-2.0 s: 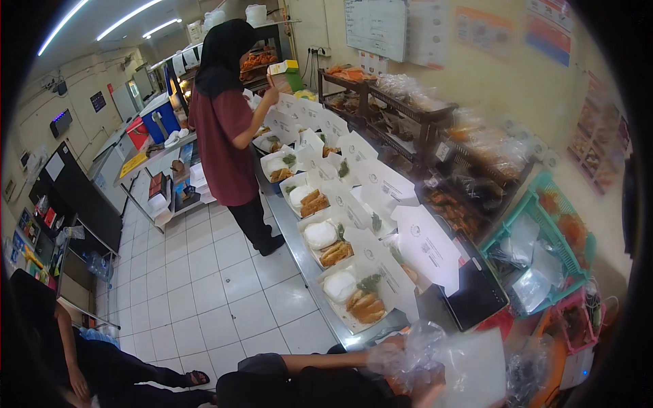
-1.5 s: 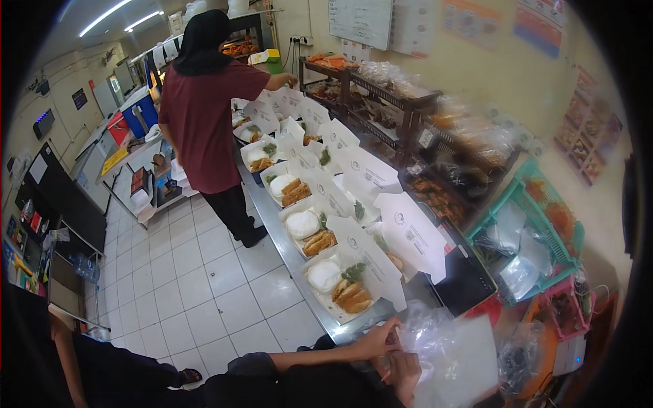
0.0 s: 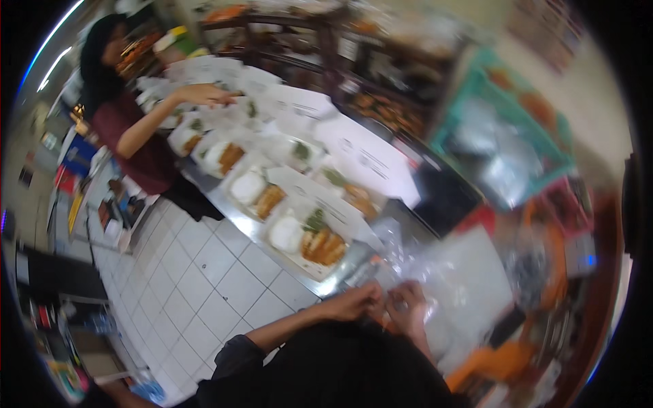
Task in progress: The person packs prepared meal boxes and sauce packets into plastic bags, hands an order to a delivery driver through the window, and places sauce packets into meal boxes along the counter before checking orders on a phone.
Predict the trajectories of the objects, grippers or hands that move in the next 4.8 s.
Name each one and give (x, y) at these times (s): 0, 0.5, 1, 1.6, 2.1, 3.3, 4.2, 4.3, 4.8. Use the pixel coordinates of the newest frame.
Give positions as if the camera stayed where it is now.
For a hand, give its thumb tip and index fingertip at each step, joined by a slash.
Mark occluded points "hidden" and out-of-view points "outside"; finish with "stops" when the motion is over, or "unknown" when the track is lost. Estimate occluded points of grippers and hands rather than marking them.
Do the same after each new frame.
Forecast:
orange meal box in clear plastic bag: (390, 286) (383, 296) (386, 289) (389, 297) (390, 301) (394, 314) (387, 312) (385, 313) (388, 301)
left hand: (370, 304)/(373, 297) (361, 315)/(371, 301) (364, 289)/(367, 262) (364, 287)/(382, 261) (362, 293)/(376, 257) (387, 173)/(403, 152) (337, 220)/(351, 185) (337, 220)/(352, 185) (337, 206)/(352, 176)
right hand: (393, 296)/(394, 290) (412, 290)/(416, 281) (381, 305)/(412, 286) (390, 297)/(403, 302) (402, 320)/(410, 322) (435, 242)/(436, 213) (439, 248)/(437, 221) (440, 249)/(439, 223) (444, 280)/(459, 261)

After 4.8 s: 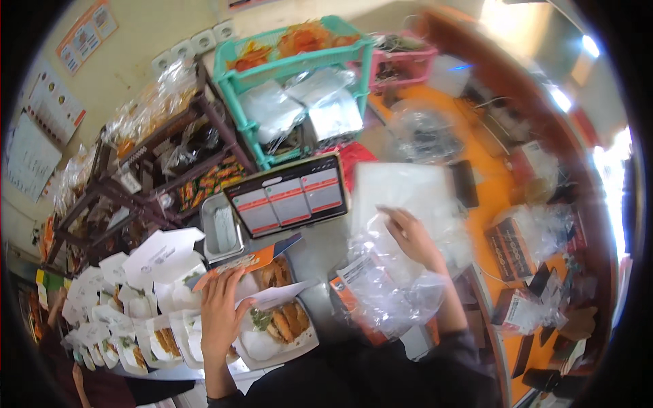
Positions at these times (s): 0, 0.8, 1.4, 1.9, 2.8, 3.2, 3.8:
orange meal box in clear plastic bag: (375, 296) (494, 268) (562, 290) (582, 281) (591, 283) (624, 232) (621, 216)
left hand: (260, 297)/(242, 267) (440, 232)/(429, 212) (553, 289)/(563, 279) (577, 275)/(585, 270) (583, 267)/(589, 262) (567, 214)/(567, 213) (551, 203)/(551, 203)
right hand: (390, 234)/(383, 212) (508, 294)/(519, 267) (565, 290)/(568, 286) (578, 282)/(584, 280) (601, 282)/(603, 277) unknown

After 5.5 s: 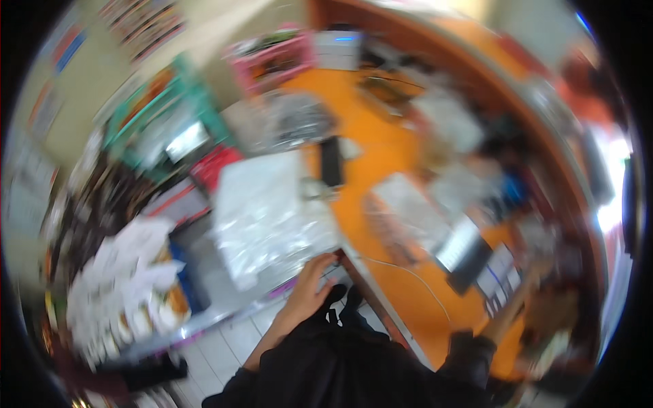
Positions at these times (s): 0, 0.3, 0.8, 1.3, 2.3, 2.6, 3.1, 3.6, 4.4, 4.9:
open meal box with rice and sliced cutlet: (168, 304) (168, 304) (183, 312) (186, 310) (172, 319) (154, 321) (160, 322) (159, 321) (163, 319) (165, 317)
open meal box with rice and sliced cutlet: (143, 321) (143, 321) (143, 321) (143, 321) (149, 329) (134, 331) (144, 333) stops
bunch of brown sauce packets: hidden hidden hidden hidden hidden hidden hidden hidden (92, 211) (75, 240)
left hand: (331, 278)/(330, 257) (301, 310)/(300, 297) (161, 350)/(161, 348) (188, 336)/(165, 312) (132, 331)/(127, 325) (113, 321)/(104, 312) (132, 339)/(121, 330) (129, 334)/(117, 325) (124, 366)/(120, 361) (114, 359)/(110, 356)
right hand: (533, 247)/(540, 242) (507, 208)/(520, 205) (190, 318)/(178, 311) (157, 303)/(151, 299) (150, 321)/(145, 318) (124, 301)/(115, 294) (134, 315)/(124, 310) (132, 313)/(123, 309) (89, 205)/(88, 195) (75, 235)/(68, 234)

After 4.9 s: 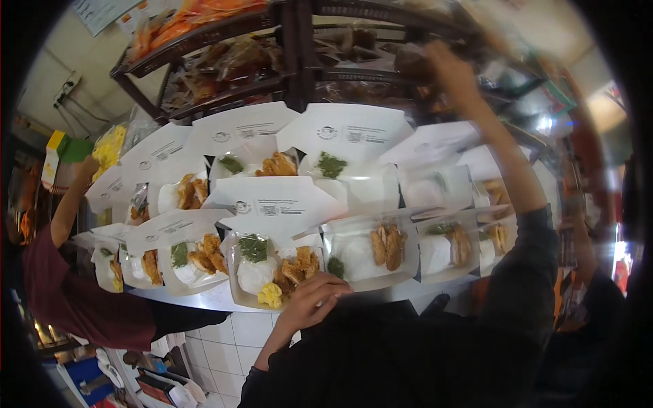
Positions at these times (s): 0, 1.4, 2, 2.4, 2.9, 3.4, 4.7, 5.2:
white and red order in plastic bag: hidden hidden hidden (576, 316) (576, 316) (576, 318) (612, 296) hidden
bunch of brown sauce packets: (416, 61) (411, 283) (425, 283) (523, 267) (554, 261) (556, 260) (542, 261) (549, 256)
left hand: (339, 292)/(348, 286) (398, 283)/(419, 261) (449, 310)/(428, 262) (518, 289)/(518, 255) (552, 249)/(558, 247) (565, 249)/(568, 257) (546, 251)/(556, 250) (554, 254)/(556, 242)
right hand: (439, 64)/(432, 48) (462, 251)/(461, 246) (499, 279)/(495, 258) (552, 267)/(556, 257) (575, 256)/(577, 250) (576, 299)/(578, 304) unknown

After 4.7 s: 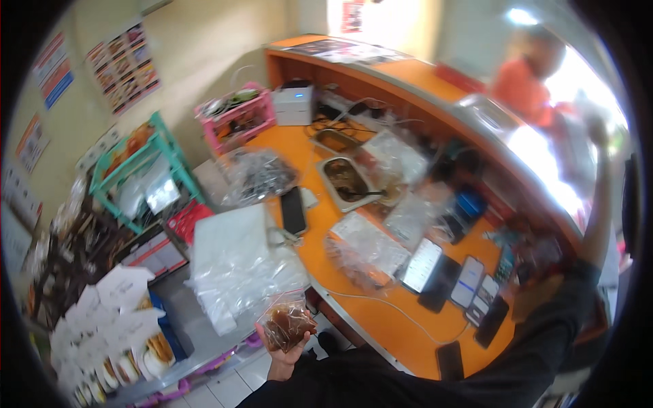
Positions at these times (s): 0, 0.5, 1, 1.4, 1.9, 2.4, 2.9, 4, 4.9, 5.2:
open meal box with rice and chicken pieces: (133, 301) (133, 301) (133, 301) (133, 301) (133, 301) (133, 301) (133, 301) (133, 301) (137, 317) (134, 314)
bunch of brown sauce packets: (286, 324) (270, 320) (207, 383) outside (124, 379) (87, 374) (89, 358) (119, 391) (135, 379) (140, 358)
brown sauce packet: hidden hidden (221, 362) (148, 355) stops
brown sauce packet: hidden hidden hidden hidden (135, 334) (138, 308) stops
left hand: (250, 321)/(285, 301) (234, 329)/(264, 298) (191, 392)/(203, 363) outside/(149, 395) (113, 388)/(121, 366) (83, 383)/(81, 365) (77, 360)/(97, 346) (109, 392)/(113, 378) (124, 383)/(121, 360) (122, 358)/(133, 339)
right hand: (585, 117)/(588, 117) (511, 138)/(516, 125) (197, 360)/(193, 354) (143, 393)/(133, 380) (102, 333)/(103, 333) (106, 293)/(108, 292) (80, 335)/(82, 334) (143, 270)/(141, 253) (135, 306)/(136, 305) (134, 309)/(135, 303)

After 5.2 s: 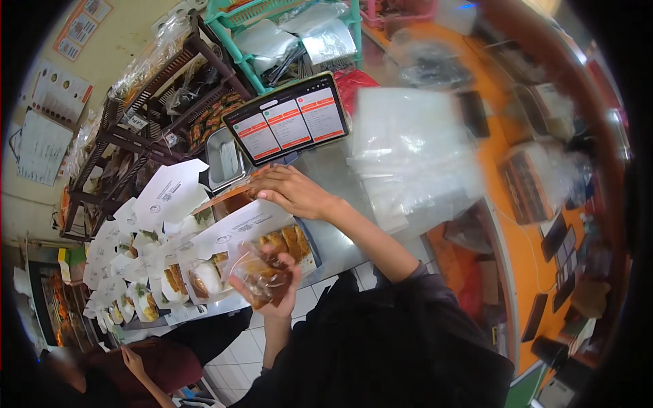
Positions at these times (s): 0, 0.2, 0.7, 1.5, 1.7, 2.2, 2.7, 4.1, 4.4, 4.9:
bunch of brown sauce packets: (261, 275) (278, 273) (270, 272) (336, 319) (318, 354) (212, 353) (149, 332) hidden hidden hidden
brown sauce packet: hidden hidden hidden hidden (348, 328) (223, 328) (170, 291) stops
brown sauce packet: hidden hidden hidden hidden hidden hidden hidden (139, 247) (146, 233) (148, 235)
left hand: (223, 278)/(254, 244) (237, 269)/(276, 236) (241, 269)/(282, 236) (321, 306)/(346, 294) (302, 342)/(327, 330) (202, 351)/(206, 335) (144, 332)/(147, 312) (134, 242)/(141, 237) (138, 236)/(141, 232) (138, 229)/(139, 222)
right hand: (261, 193)/(256, 184) (261, 190)/(255, 180) (277, 209)/(272, 187) (349, 296)/(354, 295) (338, 325)/(343, 322) (211, 327)/(211, 323) (153, 322)/(149, 313) (182, 244)/(190, 235) (181, 236)/(180, 223) (136, 153)/(123, 154)

